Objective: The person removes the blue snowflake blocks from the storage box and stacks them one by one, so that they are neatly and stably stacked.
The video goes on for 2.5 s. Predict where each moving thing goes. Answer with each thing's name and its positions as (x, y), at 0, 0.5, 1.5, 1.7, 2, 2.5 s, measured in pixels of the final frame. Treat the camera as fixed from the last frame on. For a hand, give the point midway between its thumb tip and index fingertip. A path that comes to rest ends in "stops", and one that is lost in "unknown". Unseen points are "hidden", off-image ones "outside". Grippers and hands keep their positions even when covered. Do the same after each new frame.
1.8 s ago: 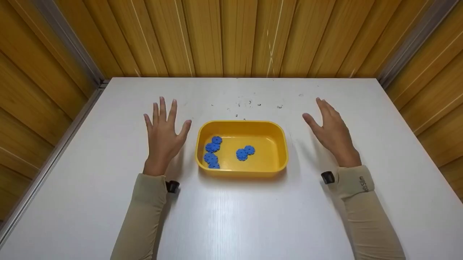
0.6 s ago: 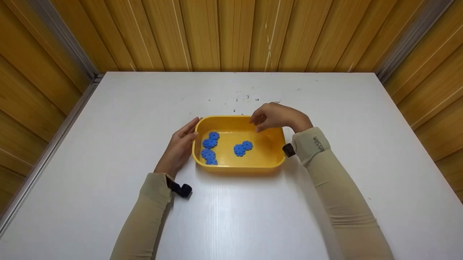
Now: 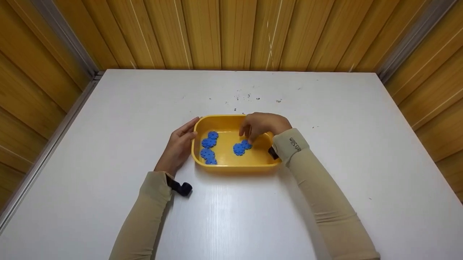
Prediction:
blue snowflake block: (247, 144) (246, 144) (245, 144) (245, 143) (246, 139) (251, 132)
right hand: (249, 142) (248, 147) (248, 143) (248, 141) (249, 138) (254, 131)

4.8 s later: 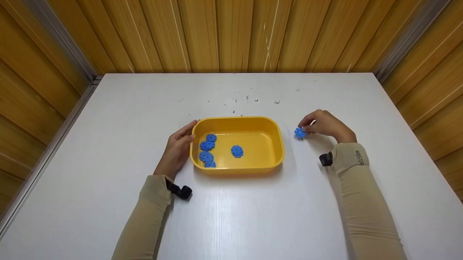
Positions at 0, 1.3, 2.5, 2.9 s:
right hand: (305, 132) (306, 134) (302, 124) (293, 122)

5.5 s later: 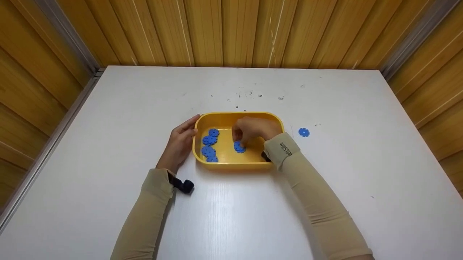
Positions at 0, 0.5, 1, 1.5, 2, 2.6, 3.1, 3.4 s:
blue snowflake block: (239, 147) (239, 145) (239, 146) (238, 144) (240, 140) (246, 134) (258, 129) (268, 126)
right hand: (243, 147) (243, 146) (242, 146) (243, 144) (245, 140) (250, 133) (263, 128) (273, 125)

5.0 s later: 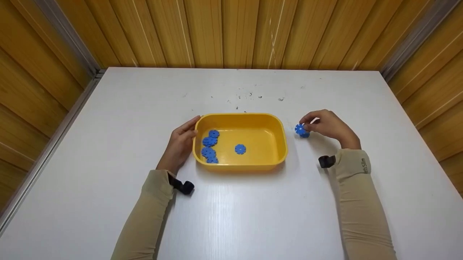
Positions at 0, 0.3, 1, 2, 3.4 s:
right hand: (306, 128) (310, 129) (312, 131) (310, 130) (282, 118)

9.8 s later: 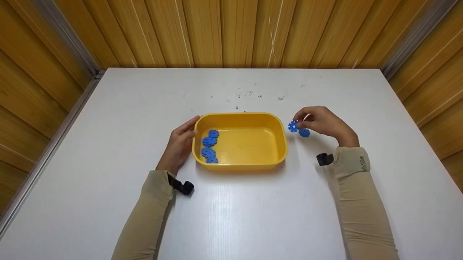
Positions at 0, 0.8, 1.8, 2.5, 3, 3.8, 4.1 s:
blue snowflake block: (294, 126) (304, 130) stops
right hand: (300, 126) (311, 129) (312, 131) (312, 131) (311, 128) (300, 119) (290, 117)

